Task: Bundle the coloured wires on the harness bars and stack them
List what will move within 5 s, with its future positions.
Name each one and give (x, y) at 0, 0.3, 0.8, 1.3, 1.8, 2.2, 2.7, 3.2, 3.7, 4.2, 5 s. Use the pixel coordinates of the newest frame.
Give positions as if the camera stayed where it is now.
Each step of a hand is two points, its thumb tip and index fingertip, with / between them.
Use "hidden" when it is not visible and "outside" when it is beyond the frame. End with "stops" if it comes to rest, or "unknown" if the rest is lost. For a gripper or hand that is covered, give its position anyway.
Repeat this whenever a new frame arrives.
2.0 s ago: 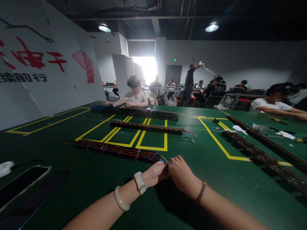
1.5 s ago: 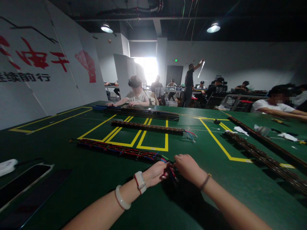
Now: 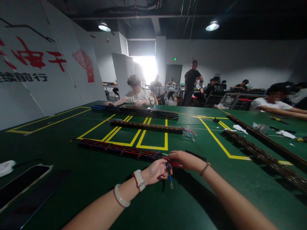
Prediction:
left hand: (167, 160)/(171, 168) (167, 160)/(171, 167) (170, 164)/(170, 169) (169, 164)/(172, 167) (170, 161)/(169, 170) (168, 168)/(163, 173) (166, 162)/(164, 153) (172, 172)/(175, 159) (168, 169)/(174, 163) (166, 165)/(165, 174) (177, 171)/(174, 174)
right hand: (172, 165)/(164, 160) (169, 161)/(165, 160) (158, 149)/(160, 152) (157, 157)/(160, 151) (171, 164)/(167, 158) (171, 164)/(167, 159) (173, 162)/(167, 158) (182, 145)/(176, 142) (176, 166)/(171, 157) (171, 164)/(172, 156) (174, 169)/(175, 169)

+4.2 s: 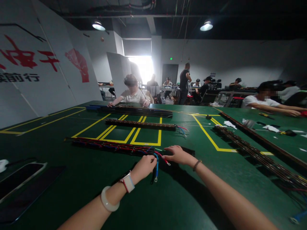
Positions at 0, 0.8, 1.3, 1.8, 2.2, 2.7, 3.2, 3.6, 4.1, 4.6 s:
left hand: (158, 159)/(156, 167) (167, 163)/(164, 166) (164, 163)/(164, 164) (164, 163)/(164, 168) (164, 164)/(165, 170) (165, 163)/(164, 169) (164, 162)/(165, 167) (164, 162)/(164, 169) (163, 163)/(165, 170) (161, 165)/(154, 174)
right hand: (162, 157)/(164, 150) (165, 162)/(166, 162) (165, 167)/(166, 161) (171, 156)/(170, 156) (171, 150)/(169, 151) (167, 159)/(162, 156) (164, 161)/(164, 161) (149, 148)/(151, 150) (161, 159)/(160, 151) (166, 159)/(163, 155)

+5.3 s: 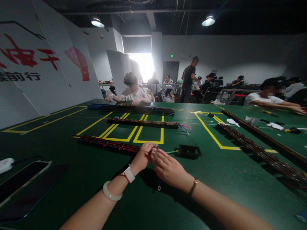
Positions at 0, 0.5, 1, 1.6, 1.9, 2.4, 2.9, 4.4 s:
harness bar with red and blue wires and black end cap: (118, 145) (118, 145) (120, 145) (137, 132) (143, 126) stops
harness bar with yellow and blue wires: (246, 143) (246, 143) (246, 143) (246, 143) (246, 143) (246, 143) (241, 141) (135, 144)
left hand: (155, 150)/(158, 148) (156, 152)/(159, 148) (155, 150)/(159, 147) (156, 153)/(160, 151) (156, 154)/(161, 152) (157, 154)/(161, 152) (158, 155)/(163, 155) (168, 186)/(171, 184)
right hand: (155, 170)/(151, 160) (161, 168)/(168, 152) (160, 154)/(167, 151) (171, 134)/(177, 134) (172, 131)/(178, 130) (178, 145)/(177, 138) (249, 154)/(260, 154) (152, 152)/(153, 146)

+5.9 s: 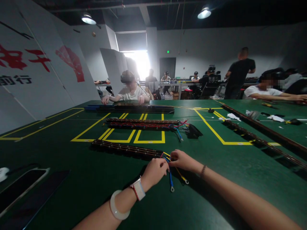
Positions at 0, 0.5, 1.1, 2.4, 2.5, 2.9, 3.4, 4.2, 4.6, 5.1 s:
left hand: (166, 163)/(168, 171) (170, 162)/(172, 168) (172, 160)/(175, 166) (170, 161)/(173, 166) (170, 161)/(174, 166) (170, 162)/(177, 165) (171, 164)/(175, 166) (173, 168)/(179, 167) (174, 165)/(175, 164) (170, 167)/(166, 173)
right hand: (169, 164)/(172, 162) (171, 161)/(173, 163) (173, 164)/(170, 163) (175, 152)/(178, 152) (175, 155)/(176, 153) (177, 171)/(171, 167) (179, 168)/(171, 166) (153, 150)/(155, 151) (161, 151)/(160, 144) (177, 154)/(176, 155)

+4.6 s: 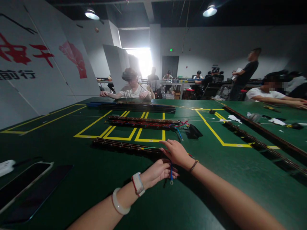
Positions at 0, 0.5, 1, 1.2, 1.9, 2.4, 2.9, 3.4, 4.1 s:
left hand: (174, 164)/(175, 163) (170, 165)/(166, 171) (168, 164)/(163, 165) (160, 152)/(159, 149) (171, 168)/(175, 158) (169, 162)/(169, 166) (173, 161)/(172, 165) (173, 153)/(174, 159) (173, 155)/(175, 162)
right hand: (162, 150)/(160, 143) (177, 153)/(175, 154) (176, 154)/(175, 154) (177, 153)/(176, 152) (178, 152)/(177, 152) (173, 158)/(174, 153) (174, 158)/(173, 158) (175, 162)/(171, 157) (179, 149)/(181, 149)

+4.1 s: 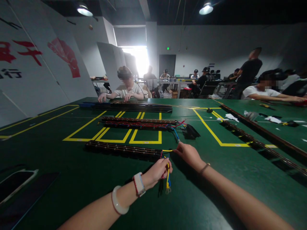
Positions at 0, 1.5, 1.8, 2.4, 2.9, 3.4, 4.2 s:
left hand: (169, 158)/(171, 166) (171, 163)/(173, 166) (169, 165)/(173, 167) (169, 155)/(171, 165) (167, 164)/(162, 173) (157, 154)/(158, 153) (169, 167)/(167, 172)
right hand: (176, 151)/(178, 151) (151, 151)/(152, 151) (148, 152)/(150, 153) (178, 153)/(174, 149) (178, 155)/(173, 154) stops

